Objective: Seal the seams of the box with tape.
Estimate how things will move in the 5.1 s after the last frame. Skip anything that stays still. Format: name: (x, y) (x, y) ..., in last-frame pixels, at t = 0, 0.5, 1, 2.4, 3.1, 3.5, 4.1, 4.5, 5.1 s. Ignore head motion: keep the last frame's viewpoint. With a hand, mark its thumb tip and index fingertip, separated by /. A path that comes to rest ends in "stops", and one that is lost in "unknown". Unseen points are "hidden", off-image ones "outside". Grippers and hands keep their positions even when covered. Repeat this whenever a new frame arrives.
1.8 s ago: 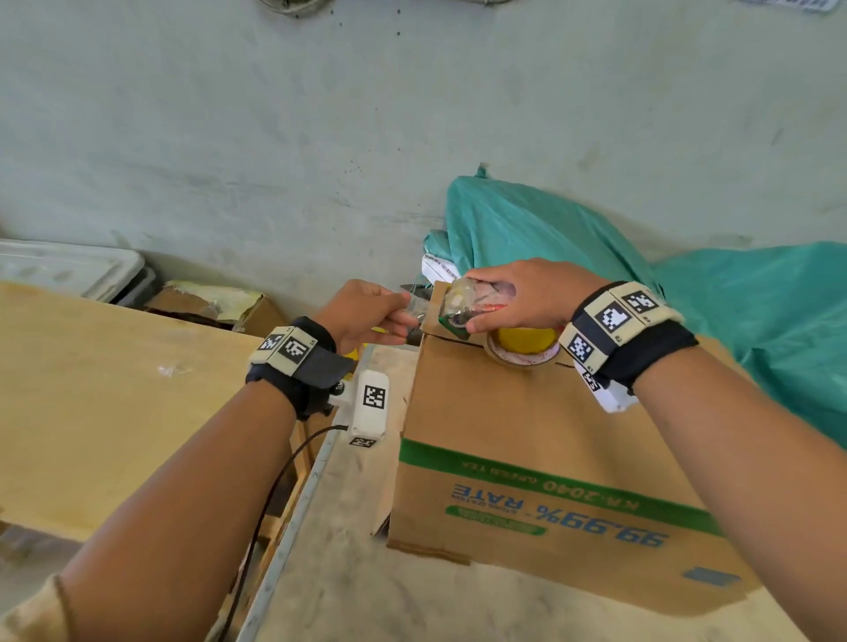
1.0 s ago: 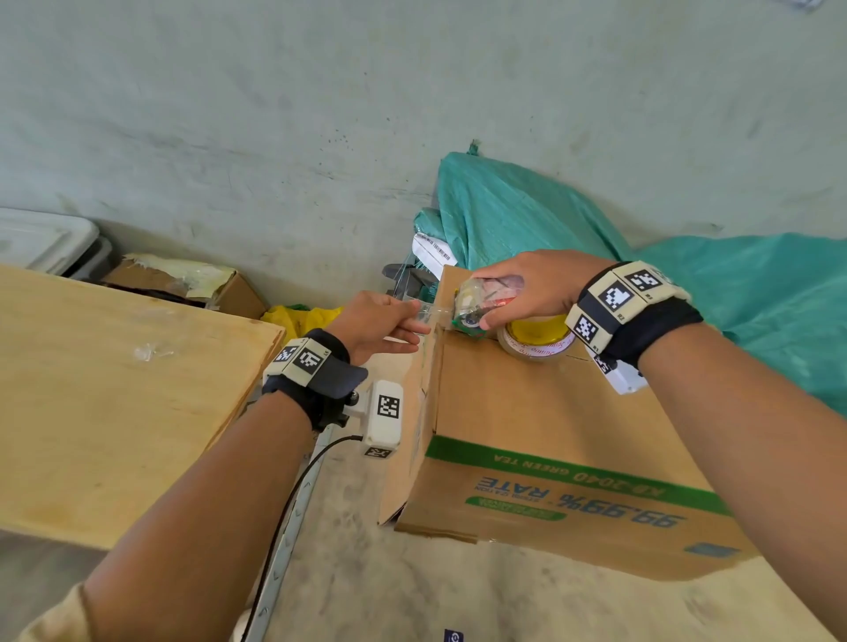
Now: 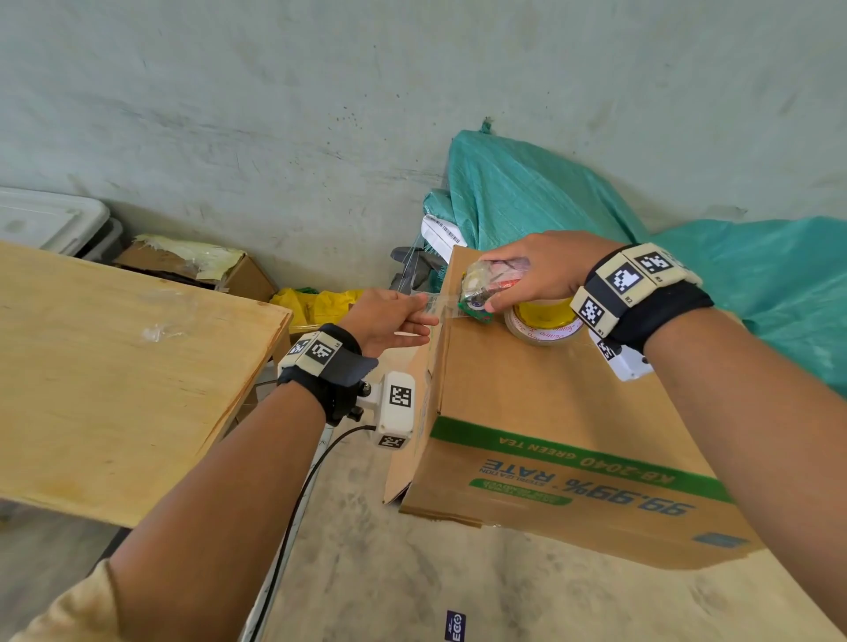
tape dispenser with yellow-core tape roll: (524, 300) (522, 300) (521, 302) (523, 300) (525, 302) (526, 302) (583, 320) stops
left hand: (426, 293)/(428, 304) (433, 308)/(434, 322) (441, 310)/(440, 337) (452, 312)/(442, 351) (484, 331)/(466, 313) (480, 330)/(464, 318) (477, 328)/(465, 310) (476, 328)/(465, 297) (480, 326)/(468, 313)
right hand: (484, 303)/(478, 256) (482, 305)/(476, 256) (482, 305)/(477, 256) (482, 302)/(476, 256) (486, 313)/(498, 266) (499, 306)/(494, 261) (555, 331)/(544, 285) stops

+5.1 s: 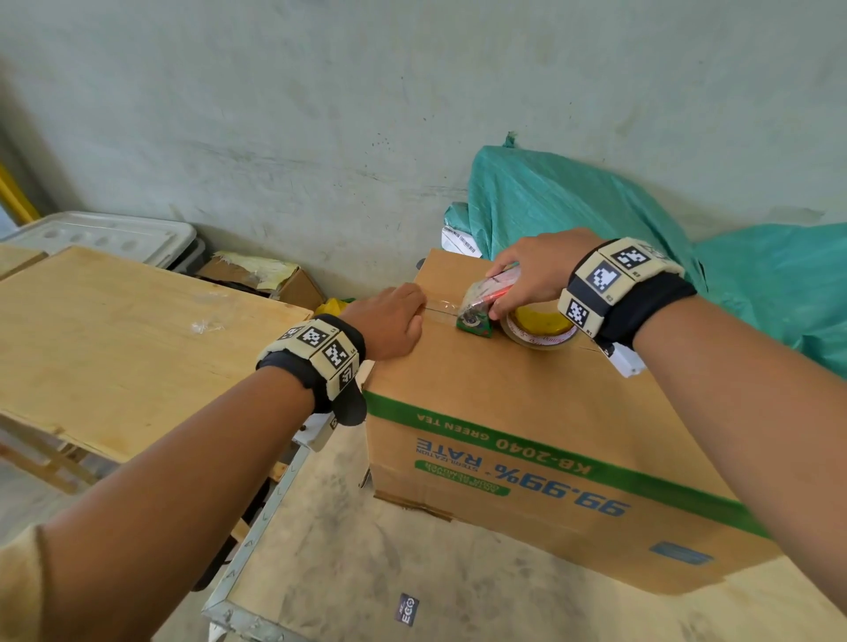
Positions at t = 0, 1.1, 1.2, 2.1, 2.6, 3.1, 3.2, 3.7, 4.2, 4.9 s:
brown cardboard box with green stripe: (543, 421) (548, 421) (548, 422) (584, 429) (590, 434) (585, 429) (585, 427) (606, 424) (621, 422) (620, 420)
tape dispenser with yellow-core tape roll: (519, 307) (518, 306) (518, 306) (577, 318) (574, 323) (577, 324) (579, 324) (648, 330) (635, 336) (633, 336)
left hand: (422, 316)/(421, 306) (444, 331)/(447, 300) (445, 330)/(445, 300) (458, 342)/(444, 299) (488, 353)/(474, 314) (512, 363)/(497, 315) (512, 364)/(498, 317) (509, 360)/(498, 315) (530, 351)/(504, 323) (557, 356)/(533, 324)
right hand: (484, 316)/(489, 279) (484, 313)/(487, 278) (482, 314)/(487, 278) (534, 326)/(540, 287) (533, 330)/(547, 294) (537, 330)/(544, 297) (539, 329)/(542, 292) (608, 331)/(601, 292) (601, 344)/(601, 303) (602, 342)/(598, 307)

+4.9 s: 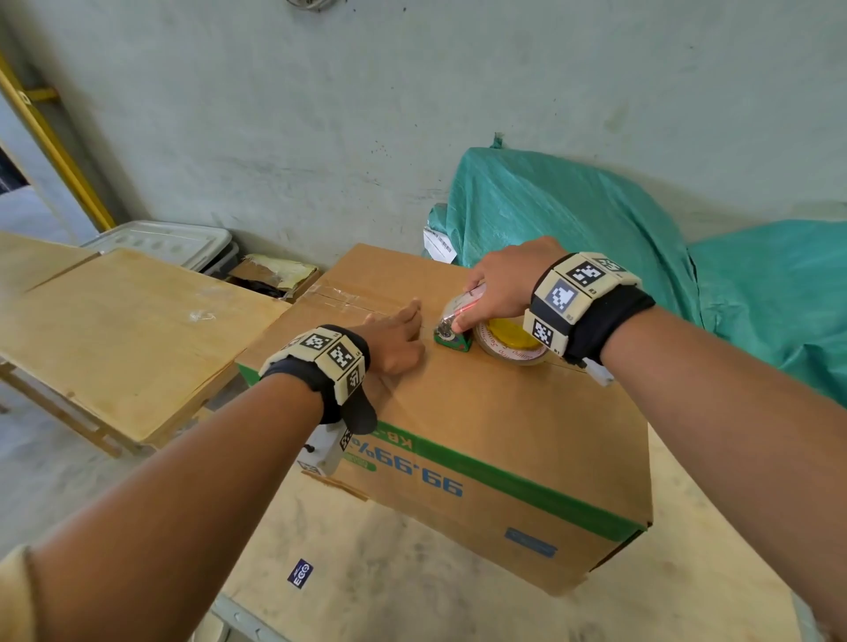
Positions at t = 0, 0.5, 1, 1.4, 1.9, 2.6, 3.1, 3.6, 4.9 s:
brown cardboard box with green stripe: (461, 404) (460, 404) (456, 404) (459, 408) (457, 410) (464, 413) (461, 407) (476, 420) (504, 428)
tape dispenser with yellow-core tape roll: (494, 324) (524, 329) (544, 338) (543, 340) (611, 350) (626, 360) (629, 358) (705, 370) (728, 395)
left hand: (419, 342)/(416, 313) (418, 334)/(430, 316) (434, 335)/(437, 310) (475, 350)/(471, 328) (464, 352)/(461, 329) (527, 384)/(521, 345) (549, 388)/(534, 344) (548, 387)/(536, 352) (622, 408)/(599, 368)
right hand: (446, 327)/(473, 297) (479, 324)/(502, 301) (494, 341)/(520, 307) (495, 341)/(520, 310) (557, 352)/(575, 315) (575, 368)/(594, 331) (575, 365)/(591, 330) (664, 370)/(654, 326) (698, 397)/(674, 342)

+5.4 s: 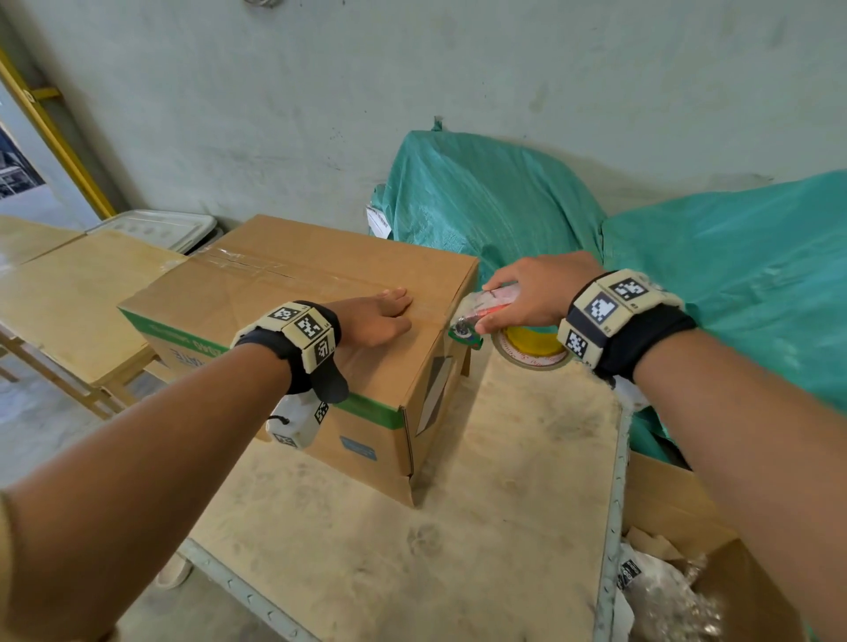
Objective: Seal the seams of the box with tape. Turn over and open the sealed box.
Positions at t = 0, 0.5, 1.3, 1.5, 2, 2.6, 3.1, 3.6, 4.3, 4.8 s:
brown cardboard box with green stripe: (318, 338) (320, 338) (326, 339) (331, 334) (319, 340) (320, 342) (317, 344) (316, 342) (304, 341) (296, 343)
tape dispenser with yellow-core tape roll: (512, 327) (511, 328) (558, 338) (572, 344) (516, 357) (542, 353) (528, 384) (517, 410) (517, 481) (514, 514)
left hand: (408, 322)/(410, 298) (446, 322)/(440, 297) (446, 329)/(445, 302) (461, 333)/(458, 302) (445, 337)/(446, 304) (446, 340)/(445, 305) (443, 341)/(444, 306) (447, 339)/(444, 301) (433, 366)/(439, 305) (434, 366)/(438, 307)
right hand: (470, 327)/(485, 290) (467, 328)/(482, 293) (512, 331)/(520, 291) (519, 341)/(530, 300) (467, 335)/(521, 340) (493, 351)/(505, 312) (493, 350)/(521, 352) (489, 392)/(518, 375) (511, 474)/(520, 455) (497, 426)/(510, 417)

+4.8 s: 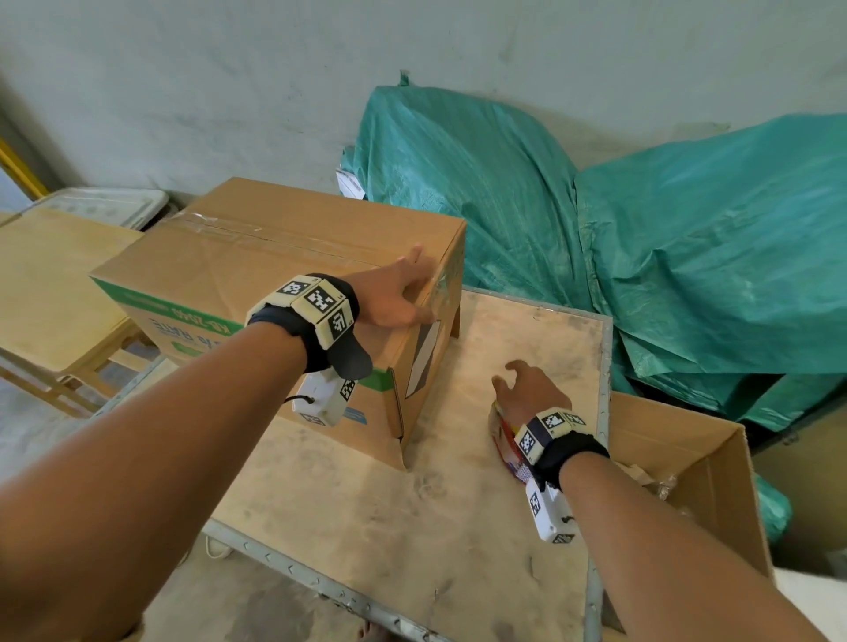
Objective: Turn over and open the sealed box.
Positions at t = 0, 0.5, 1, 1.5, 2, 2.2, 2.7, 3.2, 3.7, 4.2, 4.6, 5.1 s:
brown cardboard box with green stripe: (296, 302) (287, 301) (282, 297) (285, 293) (289, 292) (289, 295) (275, 302) (284, 312) (270, 312) (298, 246) (293, 259) (286, 290)
left hand: (437, 314)/(435, 258) (378, 296)/(366, 260) (381, 295)/(370, 261) (384, 291)/(374, 258) (386, 289)/(374, 257) (385, 290)/(375, 257) (361, 274)/(364, 249) (215, 246)/(200, 211) (193, 242)/(170, 248) (210, 250)/(181, 227) (201, 263)/(173, 227) (189, 221)/(161, 205)
right hand: (494, 372)/(505, 364) (405, 285)/(450, 270) (403, 280)/(432, 287) (388, 275)/(452, 255) (399, 275)/(447, 268) (400, 284)/(448, 274) (404, 281)/(418, 284) (375, 274)/(431, 273) (363, 281)/(415, 286) (379, 279)/(457, 264) (386, 286)/(471, 264) (409, 240)/(462, 236)

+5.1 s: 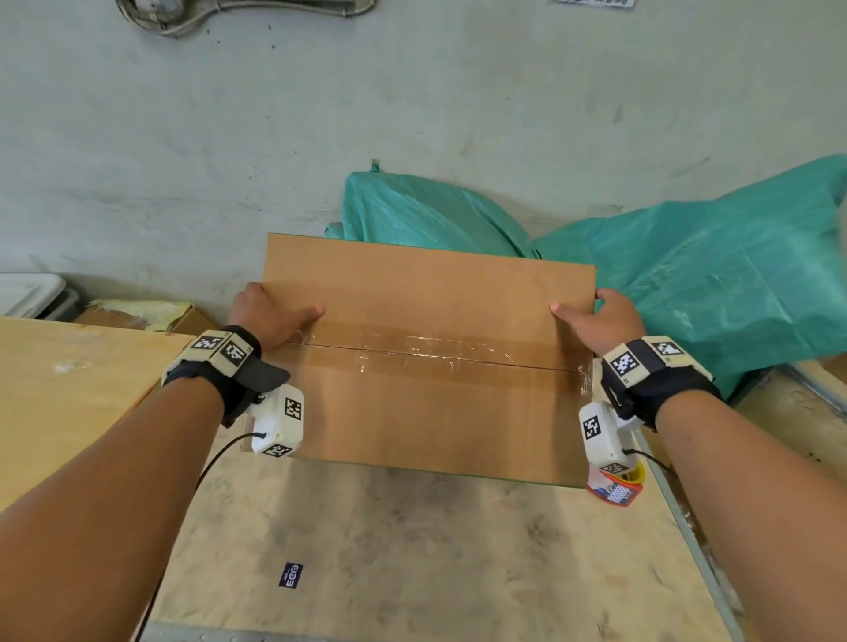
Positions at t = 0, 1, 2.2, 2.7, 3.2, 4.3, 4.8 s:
brown cardboard box with green stripe: (430, 360) (425, 365) (425, 317) (428, 330) (430, 339) (423, 392) (429, 412)
left hand: (321, 305)/(264, 291) (303, 335)/(275, 352) (320, 364)/(273, 343) (316, 325)/(274, 319) (321, 316)/(288, 313) (323, 434)/(278, 409) (373, 400)/(362, 367)
right hand: (554, 303)/(583, 297) (555, 369)/(586, 376) (538, 383)/(563, 369) (540, 331)/(575, 323) (546, 337)/(567, 330) (535, 451)/(580, 429) (496, 406)/(494, 385)

